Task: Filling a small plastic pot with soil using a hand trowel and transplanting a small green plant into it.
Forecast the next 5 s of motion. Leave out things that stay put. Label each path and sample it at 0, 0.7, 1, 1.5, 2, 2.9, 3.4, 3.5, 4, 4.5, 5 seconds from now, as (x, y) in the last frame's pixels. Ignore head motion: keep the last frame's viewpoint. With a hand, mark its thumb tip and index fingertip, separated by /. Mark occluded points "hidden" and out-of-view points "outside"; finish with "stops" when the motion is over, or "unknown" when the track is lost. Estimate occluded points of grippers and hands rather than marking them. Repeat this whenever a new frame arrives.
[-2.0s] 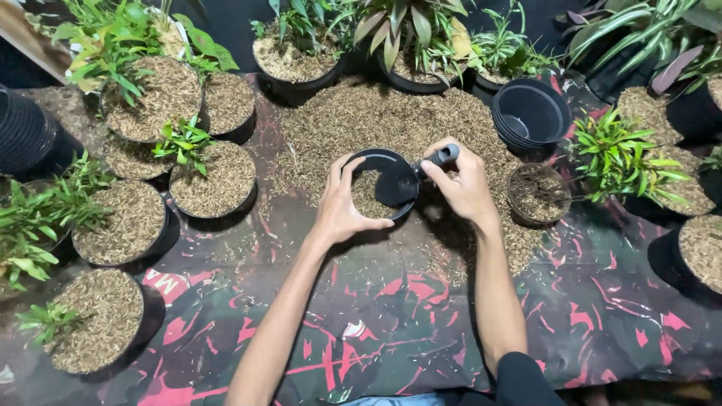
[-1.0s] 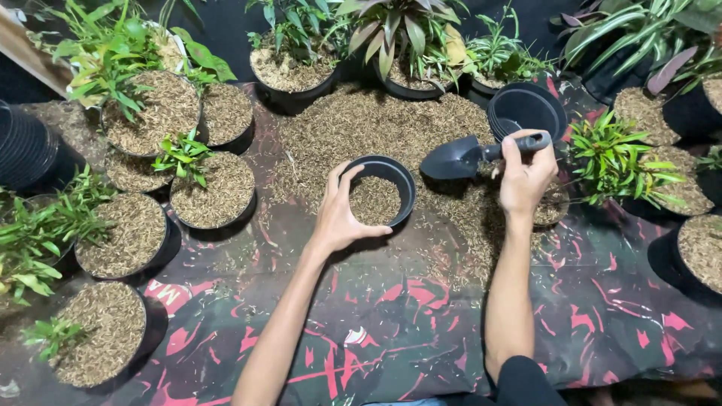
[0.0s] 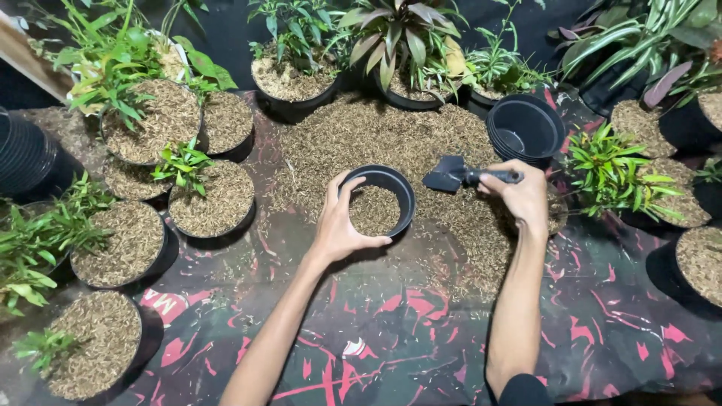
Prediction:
black hand trowel with gray handle: (465, 176) (445, 177) (437, 172) (422, 179) (423, 180) (416, 198) (426, 181) (434, 162) (461, 154) (477, 153) (454, 171)
left hand: (388, 244)/(364, 180) (388, 245)/(365, 181) (388, 246)/(363, 181) (388, 247)/(357, 173) (362, 199)/(359, 183) (307, 170)/(302, 158) (395, 227)/(361, 168) (402, 240)/(358, 166) (397, 247)/(360, 171) stops
right hand: (477, 177)/(485, 165) (462, 188)/(466, 177) (451, 183)/(455, 172) (447, 186)/(451, 166) (437, 174)/(438, 164) (429, 182)/(430, 176) (440, 171)/(441, 159) (456, 158)/(457, 150) (478, 151)/(484, 144) (496, 153)/(500, 143) (470, 180)/(476, 168)

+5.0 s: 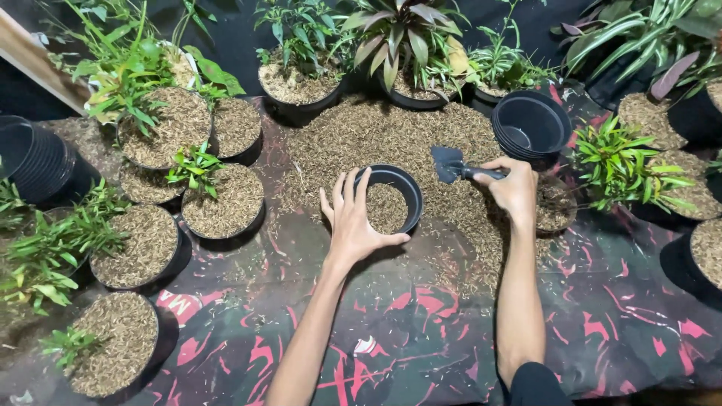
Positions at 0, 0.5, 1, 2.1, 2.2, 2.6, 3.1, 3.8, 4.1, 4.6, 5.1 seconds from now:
black hand trowel with gray handle: (460, 168) (451, 171) (456, 167) (408, 179) (403, 197) (414, 186) (437, 181) (412, 186) (491, 166) (483, 162) (463, 171)
left hand: (406, 242)/(368, 169) (406, 241)/(369, 171) (403, 238)/(367, 170) (392, 222)/(373, 179) (391, 220)/(372, 179) (389, 221)/(374, 181) (389, 221)/(373, 184) (388, 220)/(367, 179) (389, 220)/(369, 179) (389, 219)/(372, 181) (391, 220)/(374, 182)
right hand: (477, 176)/(482, 164) (463, 178)/(460, 169) (476, 172)/(476, 163) (418, 178)/(423, 170) (410, 193)/(412, 183) (415, 182)/(422, 174) (443, 166)/(445, 167) (422, 185)/(423, 173) (511, 146)/(512, 152) (507, 149)/(508, 152) (471, 180)/(482, 161)

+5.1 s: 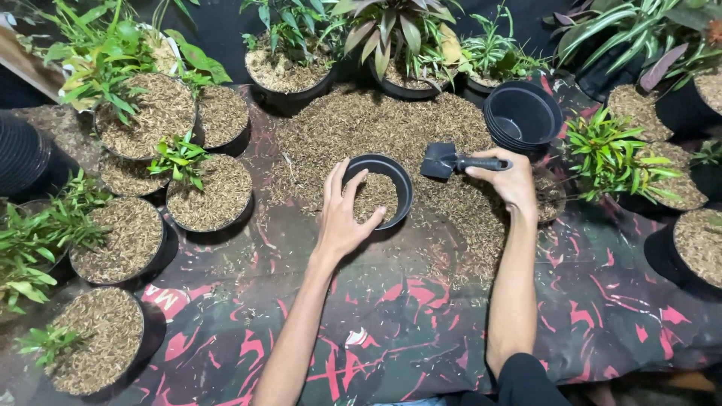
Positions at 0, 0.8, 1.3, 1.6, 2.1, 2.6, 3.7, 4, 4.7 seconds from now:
black hand trowel with gray handle: (456, 162) (440, 158) (436, 156) (438, 156) (406, 176) (417, 181) (421, 177) (413, 171) (433, 170)
left hand: (384, 211)/(366, 173) (396, 238)/(363, 165) (396, 236)/(357, 159) (395, 235)/(354, 158) (392, 235)/(354, 160) (392, 237)/(356, 159) (392, 236)/(355, 161) (394, 235)/(356, 161) (394, 235)/(361, 164)
right hand: (464, 171)/(474, 152) (455, 170)/(457, 157) (450, 166)/(453, 151) (454, 168)/(457, 151) (417, 168)/(422, 145) (425, 171)/(429, 170) (429, 166)/(434, 165) (418, 171)/(421, 161) (444, 156)/(449, 153)

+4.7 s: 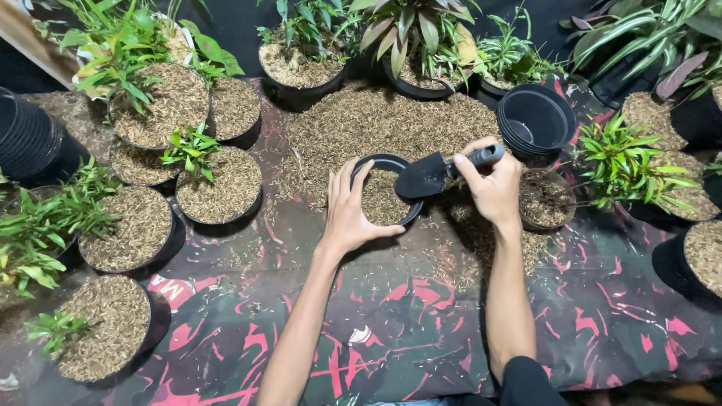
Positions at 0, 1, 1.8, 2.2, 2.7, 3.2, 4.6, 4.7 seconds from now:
black hand trowel with gray handle: (446, 170) (420, 167) (410, 134) (421, 136) (514, 167) (474, 163) (442, 158) (443, 158)
right hand: (457, 156)/(462, 154) (430, 167)/(436, 155) (424, 139)/(430, 131) (442, 134)/(448, 127) (543, 152)/(544, 156) (488, 159)/(493, 156) (462, 153)/(464, 151) (462, 153)/(465, 152)

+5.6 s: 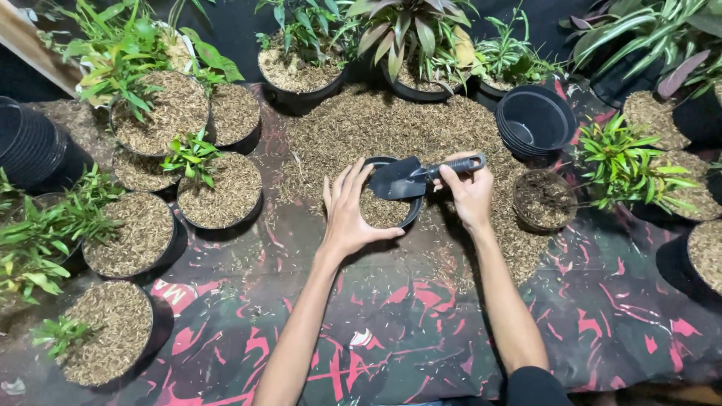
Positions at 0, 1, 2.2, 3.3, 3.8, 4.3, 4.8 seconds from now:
black hand trowel with gray handle: (425, 175) (428, 166) (490, 185) (473, 162) (450, 163) (442, 155) (449, 160)
left hand: (404, 237)/(372, 165) (402, 238)/(369, 164) (401, 238)/(381, 182) (404, 237)/(379, 176) (404, 236)/(377, 173) (404, 236)/(371, 167) (402, 234)/(370, 169)
right hand: (443, 165)/(448, 158) (444, 157)/(454, 157) (509, 164)/(510, 171) (493, 156)/(498, 152) (471, 161)/(476, 158) (469, 154)/(472, 153) (479, 158)/(481, 157)

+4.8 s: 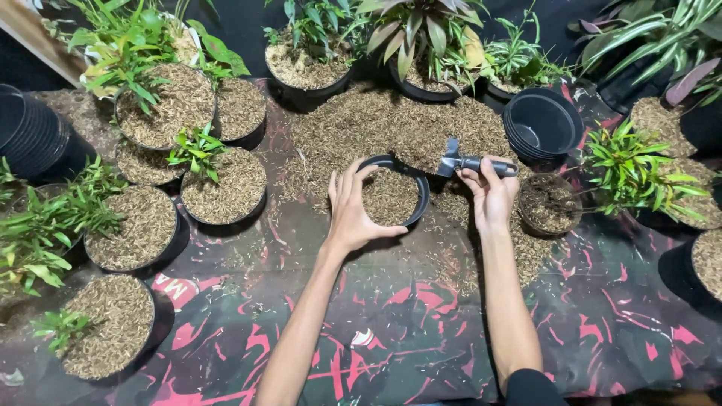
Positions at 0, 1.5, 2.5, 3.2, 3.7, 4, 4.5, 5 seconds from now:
black hand trowel with gray handle: (456, 161) (439, 183) (520, 161) (462, 163) (442, 161) (446, 156) (456, 157) (445, 164)
right hand: (487, 160)/(488, 158) (454, 171)/(462, 173) (542, 150)/(550, 154) (478, 160)/(480, 158) (459, 159)/(461, 159) (468, 153)/(469, 154) (483, 154)/(484, 155) (474, 159)/(475, 158)

